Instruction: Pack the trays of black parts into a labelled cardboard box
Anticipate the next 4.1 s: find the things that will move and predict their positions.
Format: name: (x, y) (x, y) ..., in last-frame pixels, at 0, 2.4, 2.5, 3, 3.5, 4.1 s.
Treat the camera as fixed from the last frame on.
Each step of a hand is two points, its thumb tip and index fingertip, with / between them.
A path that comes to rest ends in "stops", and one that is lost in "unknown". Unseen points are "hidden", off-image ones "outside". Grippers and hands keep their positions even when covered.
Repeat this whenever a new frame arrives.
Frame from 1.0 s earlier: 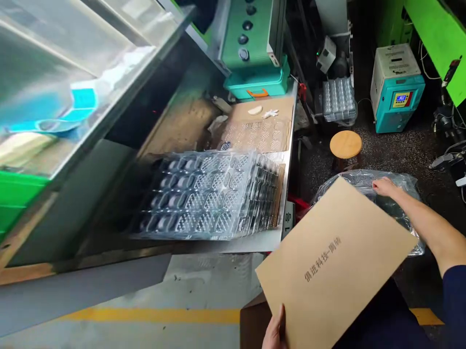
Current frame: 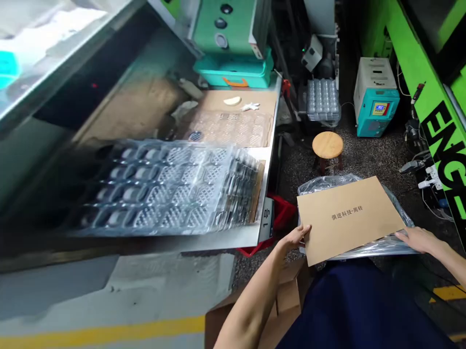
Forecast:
brown cardboard sheet with printed text: (349, 217) (380, 239) (372, 234) (369, 216) (358, 217) (347, 205)
large clear plastic bag: (353, 208) (380, 231) (365, 224) (352, 212) (355, 202) (355, 191)
right hand: (398, 233)/(404, 234) (420, 254)/(422, 249) (412, 237)/(415, 225) (345, 217)/(345, 205) (342, 218)/(340, 209) (372, 180)/(381, 172)

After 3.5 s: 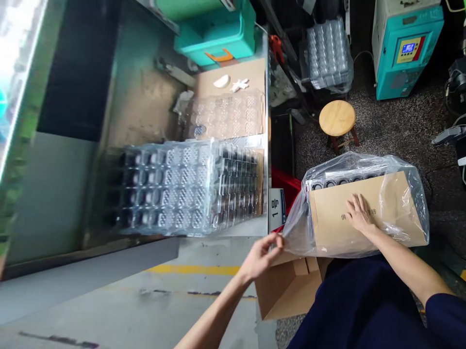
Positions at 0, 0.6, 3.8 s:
brown cardboard sheet with printed text: (366, 213) (353, 211) (353, 211)
large clear plastic bag: (357, 204) (354, 195) (319, 199)
left hand: (284, 251)/(281, 253) (299, 207)/(300, 206) (349, 181)/(345, 183)
right hand: (347, 213)/(346, 202) (387, 167)/(401, 155) (337, 153)/(335, 157)

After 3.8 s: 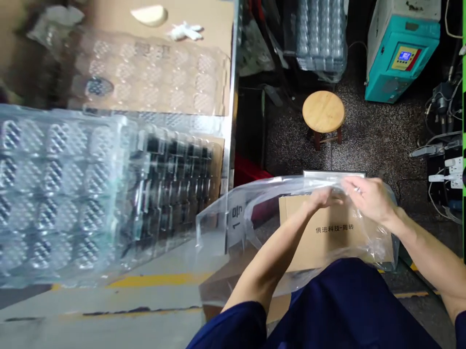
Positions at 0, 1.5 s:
large clear plastic bag: (309, 228) (353, 237)
left hand: (343, 201)/(336, 201) (380, 251)/(377, 250)
right hand: (345, 184)/(341, 185) (383, 269)/(379, 226)

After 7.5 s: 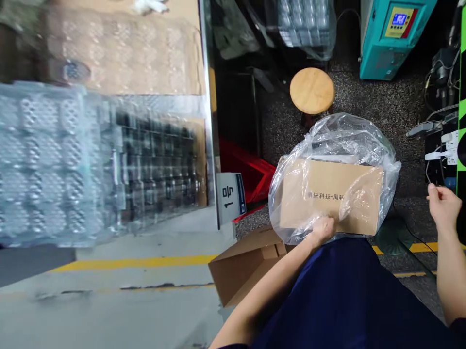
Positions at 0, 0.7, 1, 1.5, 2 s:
large clear plastic bag: (335, 177) (331, 170) (331, 170) (328, 169) (325, 171)
left hand: (336, 225)/(337, 225) (289, 189)/(275, 181) (293, 191)/(281, 181) (283, 184)/(281, 179) (269, 176)/(267, 177)
right hand: (428, 186)/(427, 189) (354, 199)/(350, 192) (353, 199)/(350, 191) (353, 193)/(352, 194) (370, 192)/(377, 177)

